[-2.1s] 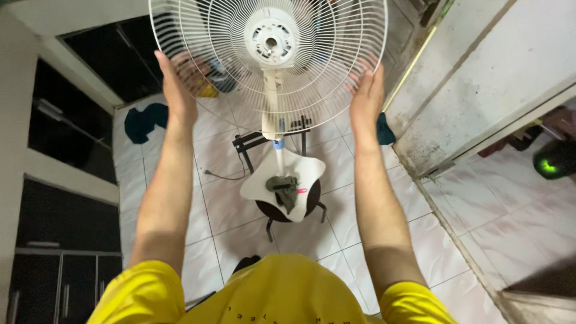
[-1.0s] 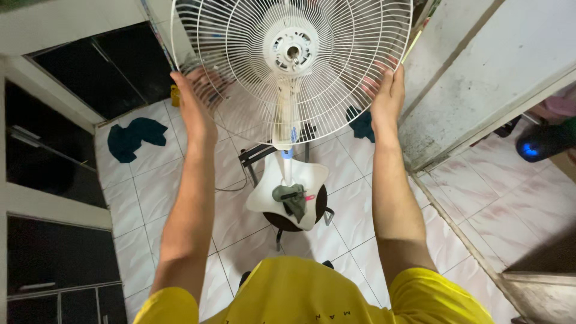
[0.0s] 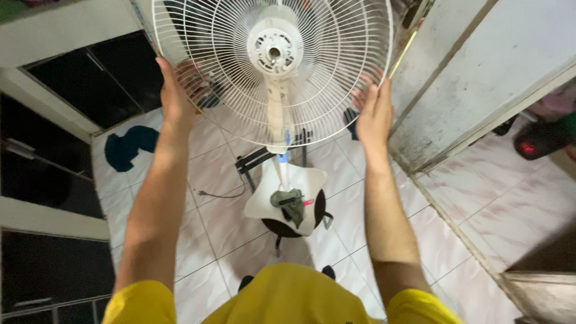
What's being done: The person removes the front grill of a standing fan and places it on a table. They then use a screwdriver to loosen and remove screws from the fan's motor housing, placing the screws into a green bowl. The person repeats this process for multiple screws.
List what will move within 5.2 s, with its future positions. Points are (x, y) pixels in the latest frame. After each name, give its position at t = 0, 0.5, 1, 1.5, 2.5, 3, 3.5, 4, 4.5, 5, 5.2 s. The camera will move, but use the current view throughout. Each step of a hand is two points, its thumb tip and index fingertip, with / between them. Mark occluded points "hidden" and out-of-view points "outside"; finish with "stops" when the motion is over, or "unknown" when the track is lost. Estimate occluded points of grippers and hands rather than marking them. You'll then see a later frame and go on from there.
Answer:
white wire fan grill: (274, 54) (286, 61) (270, 76) (281, 75) (370, 113) (460, 177) (462, 242) (499, 315) outside outside outside
left hand: (157, 59)/(194, 60) (169, 94)/(198, 80) (153, 76)/(193, 78) (142, 67)/(183, 52) (223, 108)/(238, 86) (341, 160)/(349, 138) (342, 192)/(347, 192) (429, 236)/(440, 224) (444, 258)/(448, 264) (515, 317)/(511, 320) outside
right hand: (375, 85)/(376, 68) (380, 69)/(375, 58) (384, 101)/(383, 82) (391, 98)/(381, 88) (522, 134)/(503, 129) (490, 225)/(495, 216) (545, 302)/(562, 288) outside outside outside outside

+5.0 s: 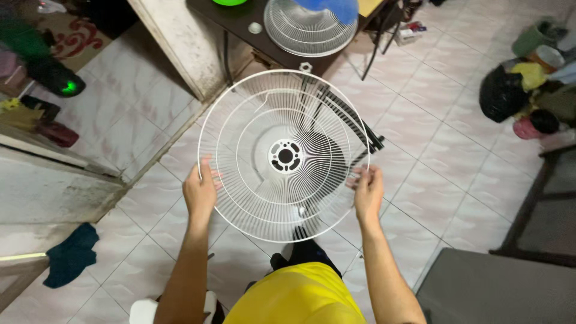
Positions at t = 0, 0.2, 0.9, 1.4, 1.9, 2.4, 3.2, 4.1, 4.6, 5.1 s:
white wire fan grill: (285, 156) (321, 150) (477, 84) outside outside outside outside outside hidden hidden
left hand: (204, 162)/(211, 157) (229, 147)/(233, 135) (367, 85)/(365, 91) (386, 27)/(381, 22) outside outside (368, 5)/(360, 8) (447, 102)/(432, 111) (470, 188)/(474, 192) outside/(335, 317)
right hand: (364, 172)/(362, 166) (368, 193)/(373, 183) (509, 112)/(501, 110) (526, 42)/(536, 29) outside outside outside (397, 55)/(384, 56) (375, 146)/(372, 138) (281, 236)/(278, 242)

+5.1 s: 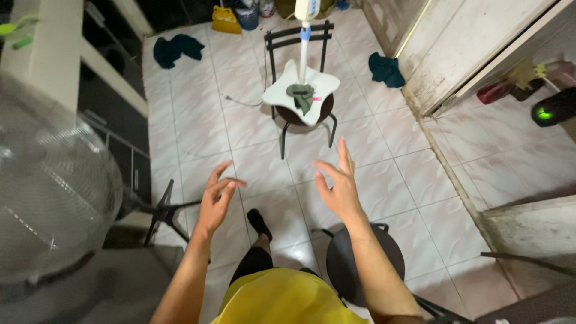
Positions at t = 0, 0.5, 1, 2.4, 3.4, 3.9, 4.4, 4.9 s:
black-handled screwdriver: (302, 91) (302, 91) (302, 91) (332, 66) outside outside outside outside
left hand: (232, 185)/(240, 184) (260, 82)/(267, 86) (275, 84)/(278, 80) (273, 50)/(279, 60) outside outside stops
right hand: (317, 172)/(316, 162) (332, 89)/(332, 75) (323, 88)/(326, 78) (332, 73)/(338, 70) outside outside outside outside

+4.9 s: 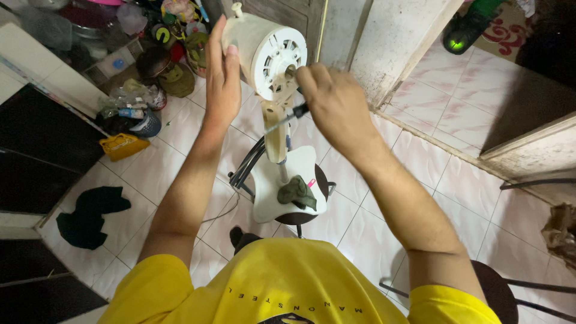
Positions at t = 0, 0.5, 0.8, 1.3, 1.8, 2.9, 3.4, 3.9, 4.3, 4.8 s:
black-handled screwdriver: (297, 112) (305, 117) (305, 109) (300, 105) (297, 102) (297, 97) (297, 97) (290, 103) (292, 115) (283, 117)
left hand: (230, 49)/(223, 21) (260, 70)/(253, 29) (274, 86)/(260, 33) (272, 86)/(258, 35) (272, 86)/(254, 37) (276, 88)/(255, 39) (277, 87)/(254, 40) (278, 93)/(258, 48) (275, 97)/(257, 53) (274, 100)/(256, 57)
right hand: (307, 90)/(305, 79) (311, 136)/(308, 124) (311, 122)/(309, 112) (307, 121)/(309, 102) (301, 112)/(304, 96) (308, 109)/(308, 99) (312, 102)/(306, 117) (309, 118)/(317, 104) (301, 120)/(305, 121) (299, 107)/(305, 117)

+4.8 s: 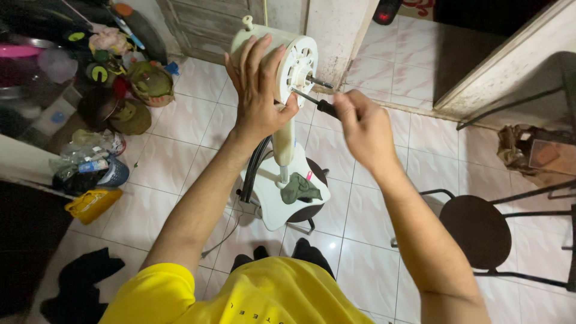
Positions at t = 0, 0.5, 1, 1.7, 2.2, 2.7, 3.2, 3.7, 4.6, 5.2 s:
black-handled screwdriver: (322, 105) (331, 99) (335, 97) (334, 97) (340, 97) (330, 100) (340, 95) (337, 97) (337, 95) (342, 93)
left hand: (292, 93)/(279, 51) (295, 92)/(278, 44) (299, 91)/(282, 43) (302, 90)/(286, 41) (303, 90)/(287, 42) (303, 88)/(286, 41) (305, 89)/(288, 41) stops
right hand: (333, 94)/(335, 104) (344, 99)/(347, 96) (344, 106)/(350, 91) (358, 96)/(354, 103) (351, 103)/(356, 97) (346, 120)/(341, 106) (359, 94)/(363, 104) (363, 91)/(355, 115) (353, 108)/(349, 97) (355, 105)/(357, 95)

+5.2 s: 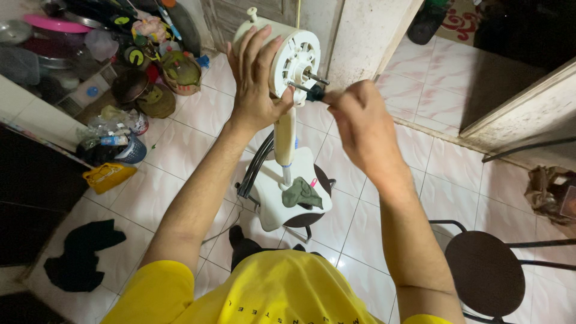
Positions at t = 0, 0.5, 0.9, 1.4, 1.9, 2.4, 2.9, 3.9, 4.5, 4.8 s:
black-handled screwdriver: (318, 95) (320, 98) (322, 100) (317, 101) (318, 101) (322, 95) (325, 96) (327, 97) (349, 106) (346, 111)
left hand: (294, 87)/(278, 41) (292, 89)/(275, 40) (294, 89)/(276, 40) (295, 88)/(277, 38) (295, 88)/(280, 38) (294, 88)/(276, 38) (293, 89)/(276, 39) (287, 87)/(291, 74) (290, 85)/(285, 76) (292, 85)/(291, 75)
right hand: (330, 108)/(332, 98) (335, 101)/(343, 107) (340, 104)/(341, 105) (325, 123)/(332, 104) (330, 124)/(334, 106) (336, 105)/(341, 99) (344, 95)/(348, 102) (336, 111)/(338, 94) (357, 118)/(362, 108) (355, 122)/(359, 113)

